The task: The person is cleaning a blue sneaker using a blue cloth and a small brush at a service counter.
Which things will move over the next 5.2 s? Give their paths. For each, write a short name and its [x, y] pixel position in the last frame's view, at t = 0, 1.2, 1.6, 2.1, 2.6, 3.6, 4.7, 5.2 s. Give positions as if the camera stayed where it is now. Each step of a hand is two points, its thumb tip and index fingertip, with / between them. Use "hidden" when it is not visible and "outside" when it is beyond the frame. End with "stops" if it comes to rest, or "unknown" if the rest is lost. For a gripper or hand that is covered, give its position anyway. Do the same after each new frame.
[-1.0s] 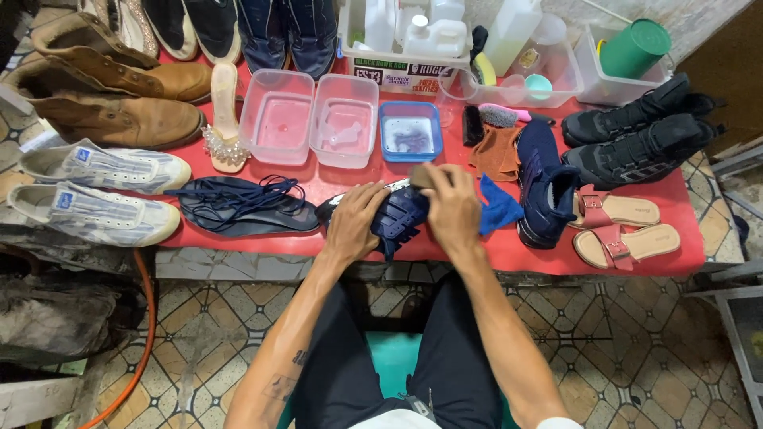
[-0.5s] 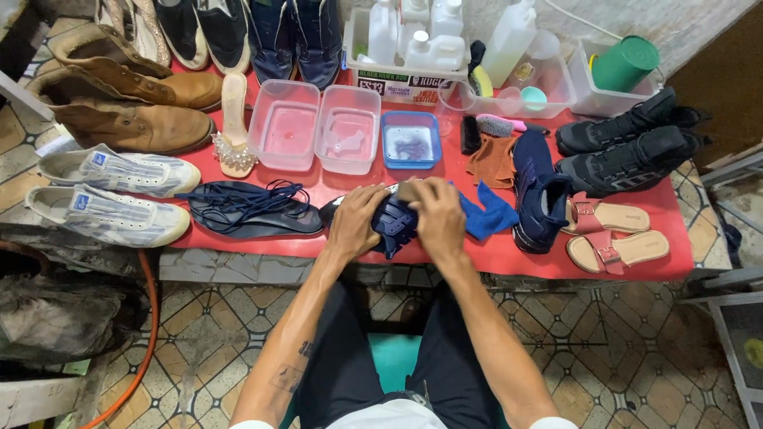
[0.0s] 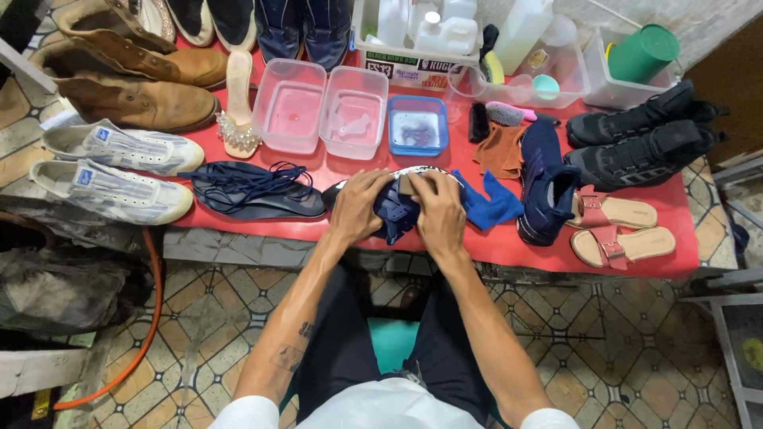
small wooden brush: [409, 185] [445, 172] [449, 173] [446, 173] [419, 177] [391, 199] [413, 109] [403, 172]
left hand: [376, 215]/[394, 175] [378, 215]/[395, 177] [379, 215]/[394, 178] [379, 214]/[394, 176] [372, 220]/[389, 180] [379, 218]/[381, 180] [375, 226]/[383, 179] [372, 223]/[373, 173]
right hand: [419, 194]/[414, 177] [444, 184]/[448, 164] [448, 186]/[454, 167] [444, 184]/[453, 165] [424, 188]/[423, 172] [402, 206]/[392, 189] [417, 119]/[419, 102] [411, 179]/[406, 160]

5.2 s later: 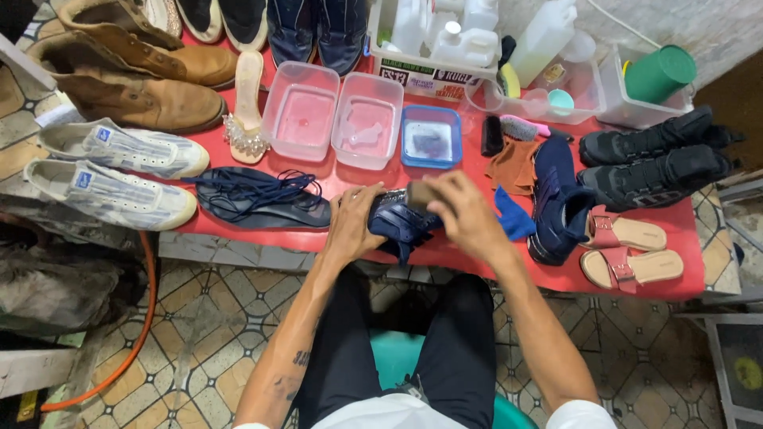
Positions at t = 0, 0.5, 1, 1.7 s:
small wooden brush: [421, 193] [420, 214] [428, 195] [397, 227]
right hand: [429, 202]/[425, 181] [427, 221]/[421, 203] [428, 208]/[428, 187] [409, 233]/[399, 213]

